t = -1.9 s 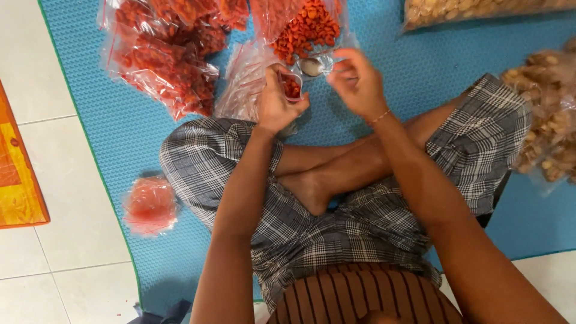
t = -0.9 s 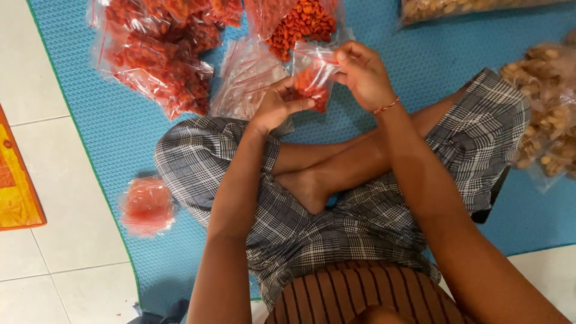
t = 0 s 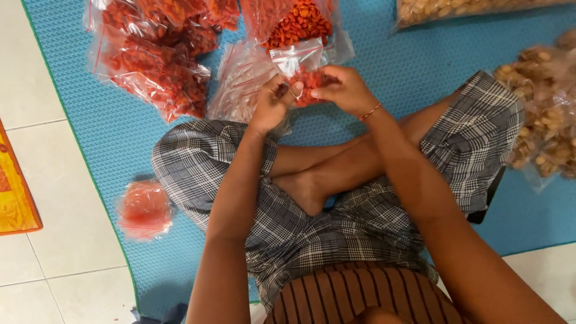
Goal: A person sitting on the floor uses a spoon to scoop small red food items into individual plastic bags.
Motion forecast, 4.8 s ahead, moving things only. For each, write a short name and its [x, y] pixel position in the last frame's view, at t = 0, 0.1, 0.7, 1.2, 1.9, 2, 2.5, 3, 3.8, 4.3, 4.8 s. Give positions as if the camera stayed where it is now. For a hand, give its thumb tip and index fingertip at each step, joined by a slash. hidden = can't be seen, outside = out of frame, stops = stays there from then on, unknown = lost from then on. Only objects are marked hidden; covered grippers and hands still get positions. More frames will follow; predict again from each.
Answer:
small clear zip bag: [301, 74] [301, 74] [298, 73] [305, 87] [302, 90] [302, 90] [300, 88] [301, 88] [300, 88] [301, 88] [305, 101]
left hand: [303, 86]/[301, 80] [305, 91]/[299, 74] [301, 85]/[294, 65] [304, 104]/[298, 69] [298, 84]/[302, 76] [299, 84]/[303, 75] [302, 88]/[301, 83] [300, 88]/[299, 89] [301, 87]/[300, 85] [296, 86]/[296, 85] [298, 86]/[297, 77]
right hand: [310, 97]/[312, 78] [311, 91]/[316, 73] [307, 103]/[311, 74] [323, 78]/[320, 69] [314, 83]/[313, 73] [313, 82]/[312, 76] [310, 87]/[310, 81] [310, 84]/[310, 86] [307, 88]/[309, 87] [314, 86]/[315, 84] [313, 82]/[313, 79]

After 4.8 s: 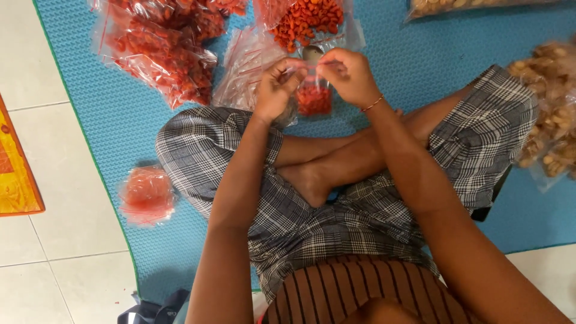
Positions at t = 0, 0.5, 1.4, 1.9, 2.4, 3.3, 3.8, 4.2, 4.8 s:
metal spoon: [313, 54] [315, 55] [318, 55] [320, 52] [321, 34] [330, 26] [330, 27] [315, 41] [304, 54]
small clear zip bag: [312, 90] [313, 88] [114, 20] [134, 19] stops
small clear zip bag: hidden hidden hidden hidden [286, 91] [315, 69] [305, 71] [303, 81] [306, 84]
left hand: [304, 75]/[304, 66] [314, 81]/[304, 71] [136, 30]/[93, 21] [251, 72]/[246, 63] [279, 86]/[273, 80] [246, 81]/[240, 78] [302, 73]/[298, 73] [309, 82]/[300, 80] [320, 98]/[301, 68]
right hand: [320, 71]/[320, 68] [317, 73]/[320, 75] [339, 67]/[341, 59] [341, 66]/[349, 60] [329, 72]/[329, 51] [324, 63]/[325, 57] [323, 61]/[326, 53] [312, 78]/[313, 69] [310, 91]/[304, 77]

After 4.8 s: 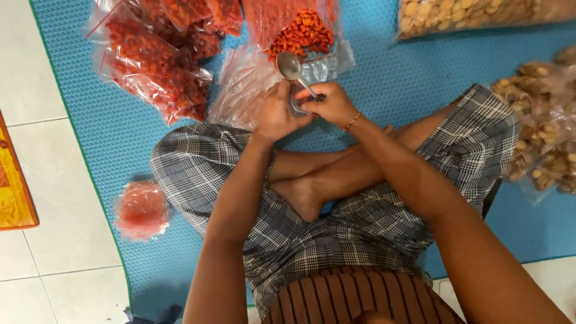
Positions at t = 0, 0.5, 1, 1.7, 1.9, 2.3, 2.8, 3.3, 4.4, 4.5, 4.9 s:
metal spoon: [297, 76] [311, 64] [320, 43] [327, 64] [327, 71] [310, 74] [312, 69] [317, 69] [330, 54] stops
small clear zip bag: [300, 104] [290, 99] [291, 96] [293, 106] [293, 106] [292, 107] [291, 104] [286, 94] stops
left hand: [313, 117]/[294, 89] [302, 109]/[286, 88] [300, 107]/[286, 88] [301, 115]/[288, 99] [301, 115]/[289, 99] [300, 117]/[289, 102] [298, 114]/[287, 94] [299, 103]/[277, 82] [291, 103]/[278, 81] stops
right hand: [304, 111]/[298, 98] [312, 89]/[309, 91] [319, 67]/[315, 46] [339, 81]/[329, 68] [345, 86]/[338, 84] [327, 85]/[323, 84] [338, 73]/[341, 64] [353, 53]/[347, 54] [357, 55]/[352, 52] [358, 55]/[353, 52] [361, 54]/[356, 51]

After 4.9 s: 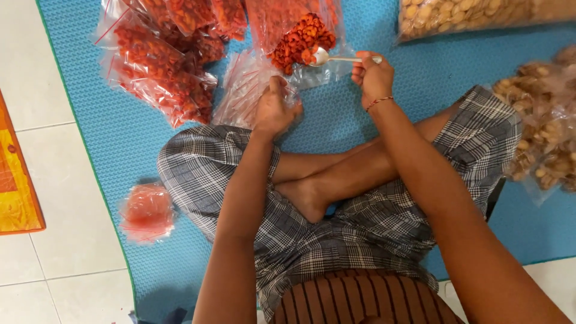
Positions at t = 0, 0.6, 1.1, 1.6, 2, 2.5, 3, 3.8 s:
metal spoon: [333, 59] [297, 91] [307, 55] hidden hidden hidden hidden [315, 37]
left hand: [297, 105]/[282, 84] [299, 103]/[282, 84] [305, 103]/[287, 81] [304, 108]/[289, 90] stops
right hand: [366, 56]/[360, 53] [311, 90]/[305, 90] [326, 69]/[320, 58] outside outside [312, 16]/[301, 4] outside [332, 52]/[322, 43]

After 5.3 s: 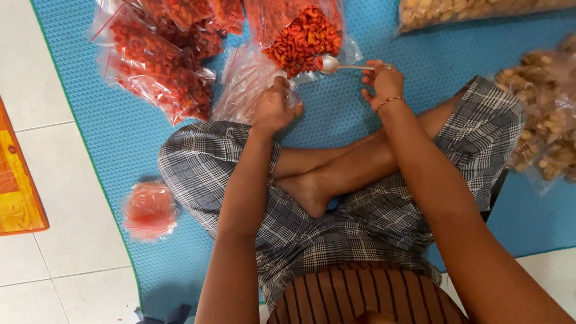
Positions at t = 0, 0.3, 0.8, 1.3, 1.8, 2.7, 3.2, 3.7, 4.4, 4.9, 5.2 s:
metal spoon: [340, 66] [319, 81] [334, 69] [333, 64] [310, 85] [318, 74] [326, 66] [297, 99] [340, 47] [318, 56] [323, 46]
left hand: [299, 108]/[285, 89] [299, 107]/[285, 86] [300, 106]/[287, 86] [300, 106]/[287, 87] [300, 102]/[284, 88] [303, 108]/[287, 79] [303, 103]/[289, 85] [301, 106]/[290, 84] [308, 103]/[296, 82] [303, 107]/[287, 78] [302, 104]/[285, 78]
right hand: [381, 62]/[370, 62] [350, 70]/[340, 70] [369, 63]/[361, 61] [368, 60]/[360, 57] [336, 71]/[329, 74] [350, 68]/[341, 66] [368, 54]/[356, 56] [310, 105]/[303, 102] [367, 50]/[361, 47] [332, 70]/[327, 61] [341, 63]/[336, 56]

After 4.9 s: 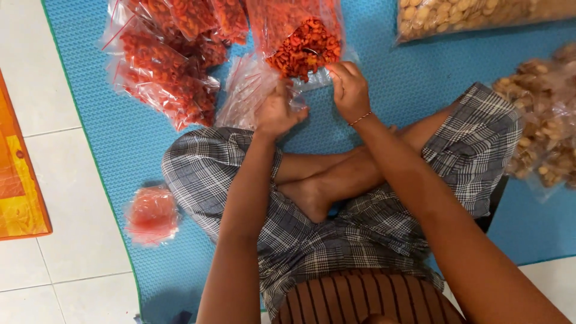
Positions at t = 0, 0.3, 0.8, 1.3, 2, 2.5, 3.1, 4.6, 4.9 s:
metal spoon: [319, 61] [324, 51] [340, 57] [339, 67] [318, 84] [318, 80] [335, 72] [324, 77] [325, 75]
right hand: [332, 75]/[327, 66] [341, 68]/[336, 61] [367, 64]/[361, 58] [370, 68]/[363, 66] [353, 69]/[344, 72] [354, 71]/[345, 69] [368, 71]/[360, 68] [355, 74]/[346, 72] [357, 71]/[349, 70]

